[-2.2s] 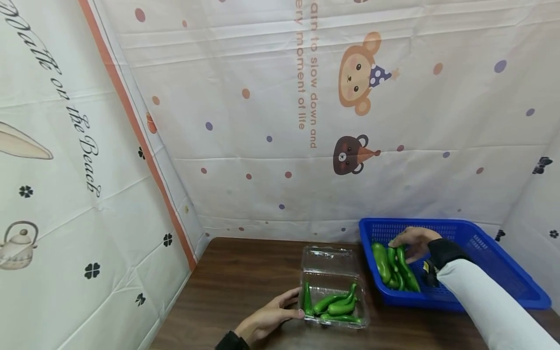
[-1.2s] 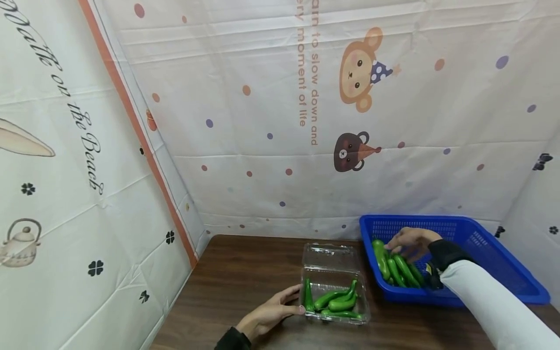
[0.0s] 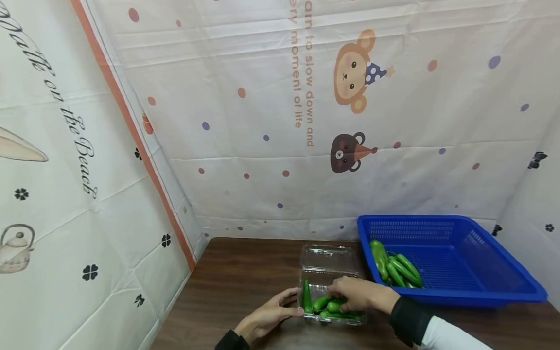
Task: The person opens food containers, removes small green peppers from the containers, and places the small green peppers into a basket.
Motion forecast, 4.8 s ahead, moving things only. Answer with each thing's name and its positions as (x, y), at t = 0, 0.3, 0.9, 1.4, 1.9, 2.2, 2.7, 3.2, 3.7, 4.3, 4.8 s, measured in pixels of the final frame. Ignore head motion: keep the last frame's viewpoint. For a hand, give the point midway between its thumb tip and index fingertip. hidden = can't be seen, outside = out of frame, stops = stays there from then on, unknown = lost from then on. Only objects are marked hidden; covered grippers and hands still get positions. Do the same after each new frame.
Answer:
plump green pepper: (335, 306) (331, 304) (329, 292) (324, 279) (345, 234) (369, 224) (386, 251) (381, 261) hidden hidden hidden
right hand: (336, 311) (332, 314) (328, 297) (324, 281) (345, 234) (367, 225) (388, 249) (383, 261) (372, 236) (326, 251) (326, 299)

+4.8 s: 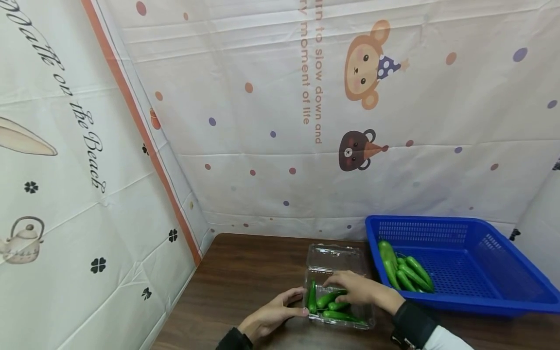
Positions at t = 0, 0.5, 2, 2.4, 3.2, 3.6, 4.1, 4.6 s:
pair of green peppers: (333, 307) (332, 308) (334, 308) (331, 307) (333, 298) (330, 282) (340, 259) (362, 245)
right hand: (331, 300) (338, 309) (336, 313) (331, 310) (330, 298) (331, 280) (341, 250) (363, 218)

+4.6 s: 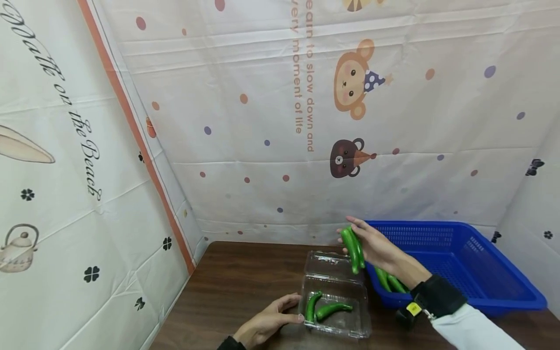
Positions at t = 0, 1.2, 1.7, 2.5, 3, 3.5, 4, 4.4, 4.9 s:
pair of green peppers: (353, 248) (392, 240) hidden hidden (396, 269) stops
curved green pepper: (333, 309) (333, 309) (333, 309) (333, 309) (325, 312) (330, 317) (328, 316) (327, 310) (320, 287)
right hand: (354, 222) (389, 235) unknown

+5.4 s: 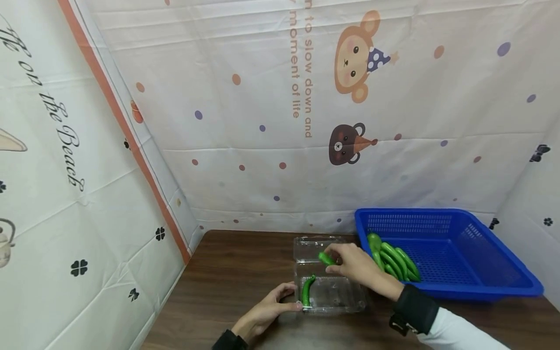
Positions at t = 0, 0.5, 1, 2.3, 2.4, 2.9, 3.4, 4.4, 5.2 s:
curved green pepper: (328, 260) (360, 236) (368, 229) (388, 239) (389, 239) (393, 245) (391, 254) (390, 255) hidden
right hand: (328, 268) (357, 240) (367, 230) (388, 242) (389, 243) (393, 250) (392, 258) (390, 261) (359, 239)

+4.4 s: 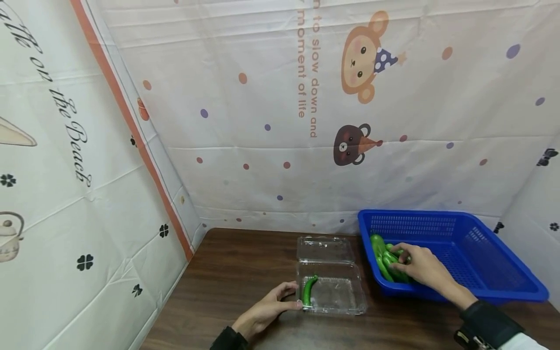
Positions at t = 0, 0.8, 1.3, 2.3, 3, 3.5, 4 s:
right hand: (394, 263) (363, 240) (340, 243) (323, 263) (313, 275) (317, 282) (316, 289)

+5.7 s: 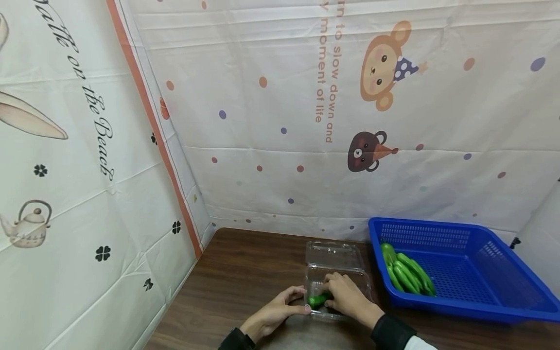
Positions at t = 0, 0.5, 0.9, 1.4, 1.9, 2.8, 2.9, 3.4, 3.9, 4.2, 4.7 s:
slender green pepper: (318, 300) (319, 288) (322, 283) (322, 274) (323, 260) (334, 243) (334, 242) (342, 239) (347, 237) (352, 237) (361, 236)
right hand: (325, 305) (325, 297) (329, 292) (328, 285) (328, 271) (338, 255) (339, 255) (345, 250) (352, 245) (356, 246) (366, 244)

